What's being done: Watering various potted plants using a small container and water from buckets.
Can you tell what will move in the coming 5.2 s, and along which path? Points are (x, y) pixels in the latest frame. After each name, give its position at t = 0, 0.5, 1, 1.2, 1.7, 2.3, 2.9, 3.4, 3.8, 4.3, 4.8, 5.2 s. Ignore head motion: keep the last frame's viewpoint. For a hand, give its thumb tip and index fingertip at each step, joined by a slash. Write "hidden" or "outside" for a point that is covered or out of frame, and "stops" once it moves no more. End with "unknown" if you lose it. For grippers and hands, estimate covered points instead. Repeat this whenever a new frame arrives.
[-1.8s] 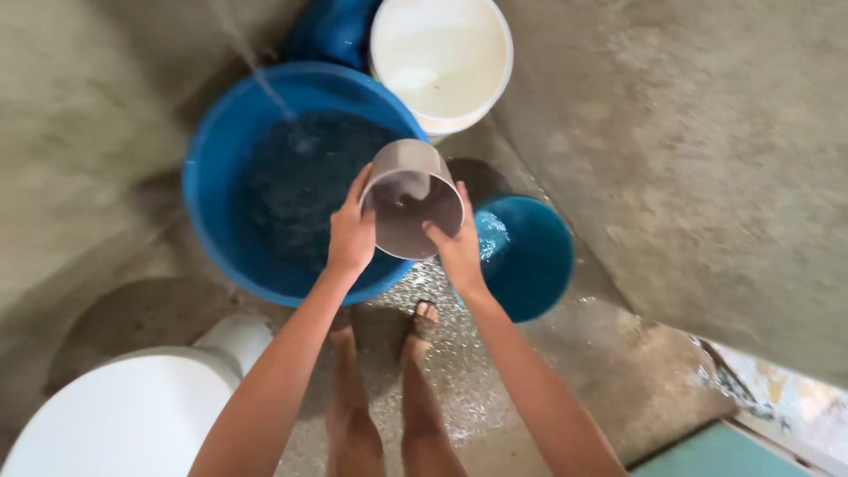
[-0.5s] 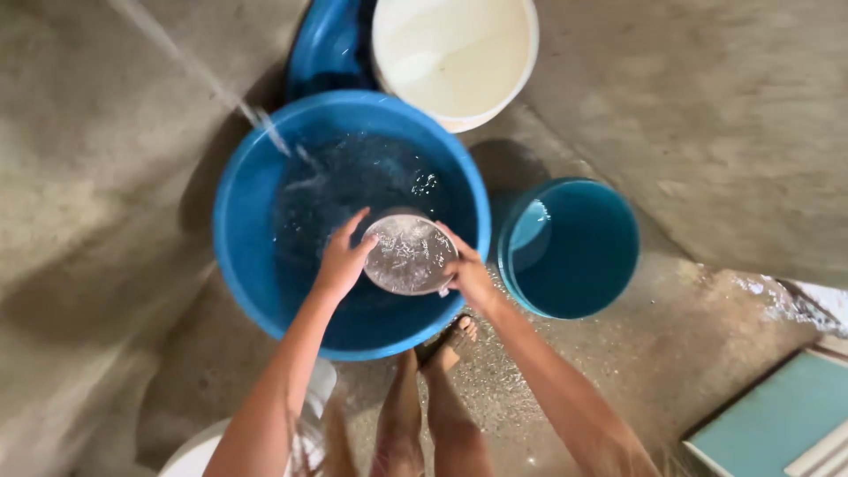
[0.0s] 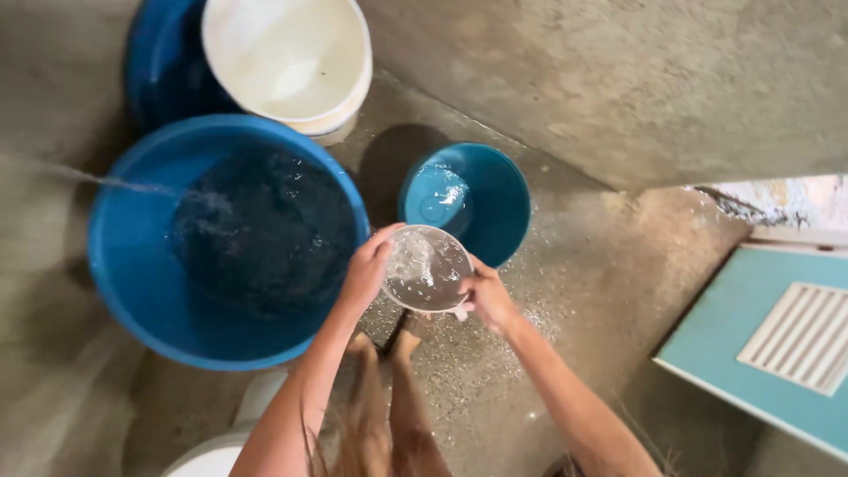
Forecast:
beige plastic pitcher with handle: (427, 269) (481, 304) (487, 303) (485, 300) (315, 237) (256, 214) (267, 259) (321, 279) (460, 287) (491, 327) (492, 309) (348, 240)
left hand: (390, 240)/(400, 227) (455, 259)/(459, 258) (448, 254)/(443, 274) (444, 257)/(442, 271) (276, 256)/(280, 216) (244, 266)/(232, 237) (239, 270)/(224, 255) (251, 256)/(279, 242) (423, 247)/(430, 246) (457, 278)/(453, 286) (453, 268)/(454, 286) (297, 219)/(303, 205)
right hand: (460, 290)/(450, 253) (516, 282)/(511, 289) (521, 273)/(527, 292) (517, 267)/(518, 284) (350, 257)/(354, 194) (289, 227)/(243, 215) (304, 255)/(290, 224) (367, 293)/(356, 246) (497, 299)/(486, 292) (526, 302)/(518, 317) (525, 277)/(529, 291) (394, 246)/(394, 203)

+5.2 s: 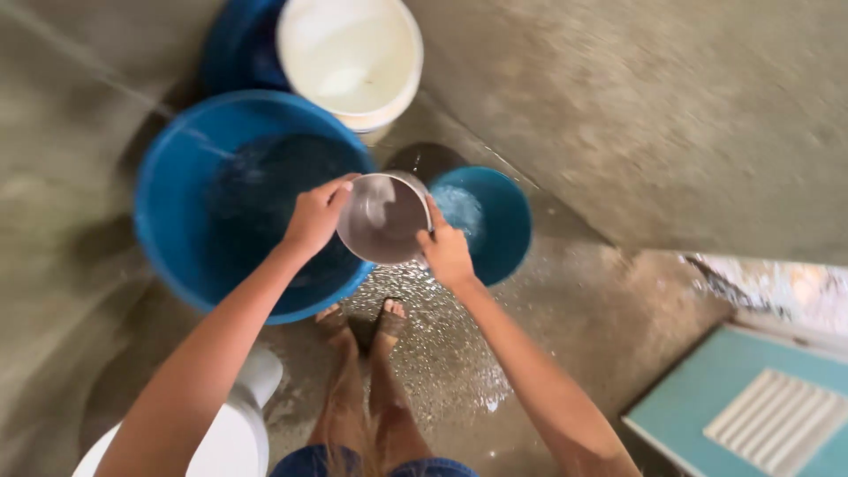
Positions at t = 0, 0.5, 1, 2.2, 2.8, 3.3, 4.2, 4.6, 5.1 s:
beige plastic pitcher with handle: (386, 217) (290, 202) (289, 200) (402, 239) (454, 317) (470, 323) (339, 221) (266, 197) (270, 188)
left hand: (351, 187)/(357, 179) (273, 228)/(265, 205) (275, 248)/(265, 209) (374, 197)/(388, 200) (448, 260)/(434, 264) (444, 276)/(433, 296) (290, 201)/(301, 189) (241, 221)/(234, 179) (248, 226)/(249, 184)
right hand: (422, 233)/(431, 197) (321, 216)/(278, 180) (313, 221)/(275, 206) (437, 261)/(434, 226) (500, 311)/(486, 310) (513, 296)/(504, 312) (375, 244)/(393, 197) (310, 206)/(276, 165) (310, 207)/(274, 186)

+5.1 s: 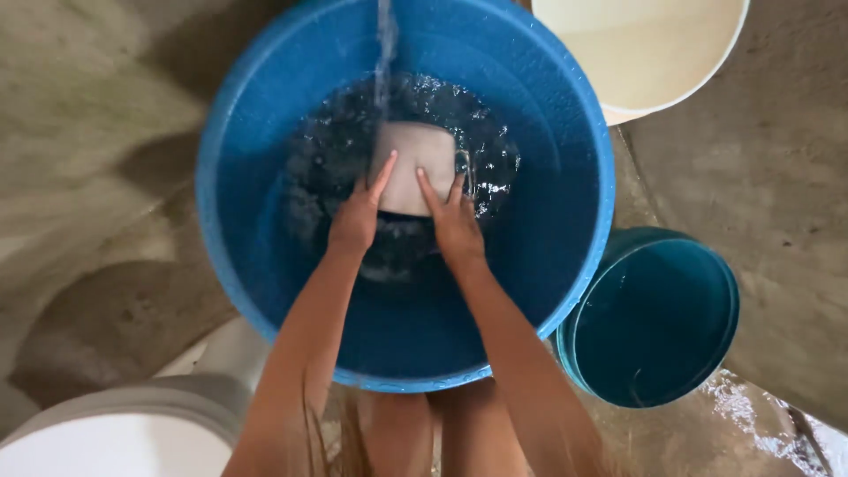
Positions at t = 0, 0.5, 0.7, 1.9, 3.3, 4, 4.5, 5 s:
beige plastic pitcher with handle: (415, 168) (404, 245) (418, 268) outside outside (518, 312) (477, 170) (426, 218)
left hand: (361, 211)/(393, 153) (359, 228)/(390, 193) (359, 253)/(390, 233) (711, 422)/(734, 389) outside/(776, 476) (388, 266)/(403, 268) (366, 223)/(371, 212) (368, 244)/(370, 235)
right hand: (454, 217)/(420, 167) (443, 232)/(436, 204) (471, 249)/(467, 231) outside outside (577, 415)/(617, 296) (461, 216)/(455, 171) (427, 239)/(420, 198)

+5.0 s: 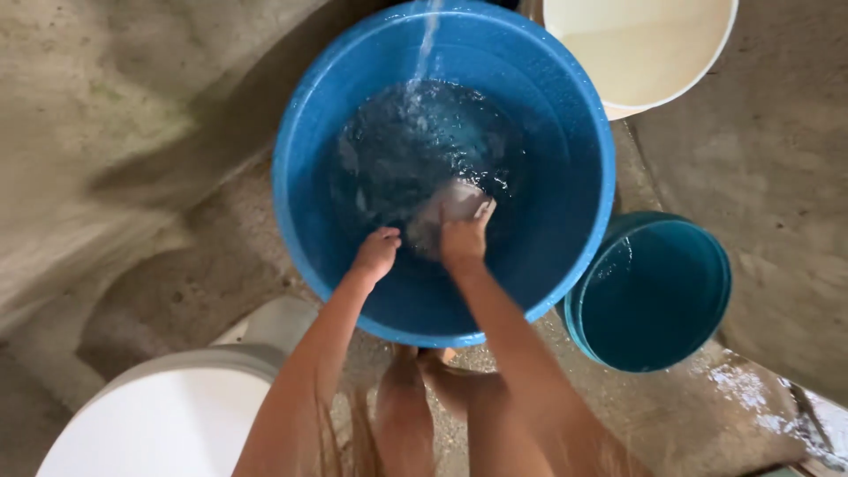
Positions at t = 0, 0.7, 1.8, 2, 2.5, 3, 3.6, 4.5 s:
beige plastic pitcher with handle: (448, 216) (552, 312) (732, 468) outside outside (776, 439) (688, 334) (686, 306)
left hand: (396, 239)/(398, 231) (516, 255)/(515, 224) (680, 385)/(668, 347) (684, 401)/(675, 361) (692, 384)/(687, 402) (688, 366)/(675, 340) (671, 307)/(657, 275) (626, 237)/(623, 197)
right hand: (449, 234)/(443, 198) (597, 355)/(587, 292) outside outside (791, 458)/(846, 450) (835, 476)/outside (705, 370)/(697, 356) (715, 366)/(753, 373)

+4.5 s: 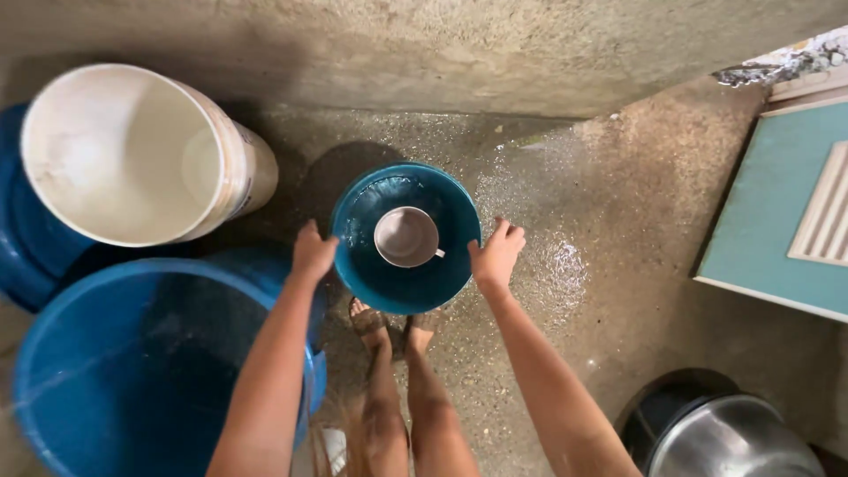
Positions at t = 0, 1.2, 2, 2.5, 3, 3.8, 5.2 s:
beige plastic pitcher with handle: (407, 237) (457, 289) (613, 469) outside outside outside outside
small teal bucket: (405, 238) (432, 293) (563, 466) (703, 470) outside outside outside
left hand: (338, 235)/(308, 215) (355, 283)/(341, 279) (489, 389)/(467, 381) (646, 376)/(616, 363) (756, 322)/(740, 315) outside outside
right hand: (472, 244)/(499, 217) (512, 308)/(509, 300) outside outside outside outside outside

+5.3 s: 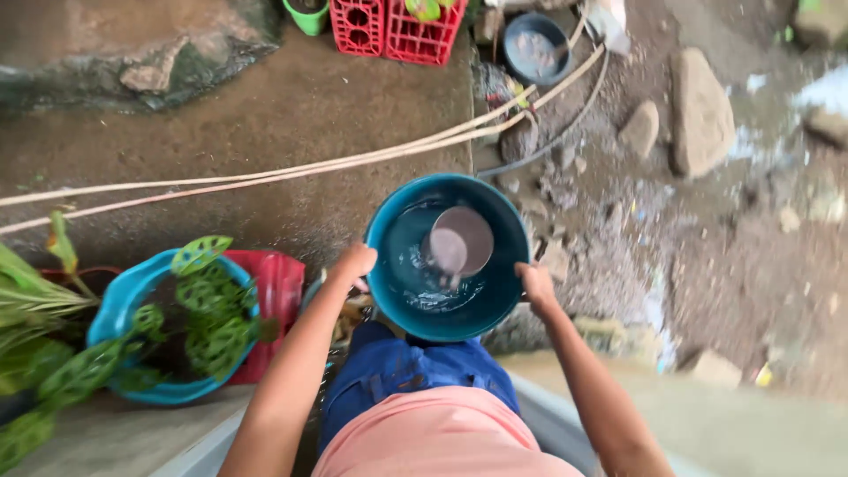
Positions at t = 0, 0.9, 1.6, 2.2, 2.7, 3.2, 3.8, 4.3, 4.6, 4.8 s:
beige plastic pitcher with handle: (460, 241) (401, 114) (278, 39) (240, 41) (255, 63) (253, 51) (246, 74) (243, 67) (257, 82) (271, 111)
small teal bucket: (448, 257) (395, 122) (280, 57) (241, 70) (262, 83) (255, 70) stops
left hand: (369, 255)/(369, 258) (333, 154)/(343, 171) (245, 98)/(250, 110) (202, 84)/(201, 92) (224, 106)/(223, 114) (211, 90)/(203, 84) stops
right hand: (517, 270)/(515, 267) (457, 98)/(455, 103) (323, 14)/(326, 19) (286, 45)/(288, 48) (291, 53)/(296, 60) (237, 61)/(226, 68) (255, 78)/(262, 75) (267, 72)/(240, 72) (274, 93)/(253, 82) (279, 114)/(271, 100)

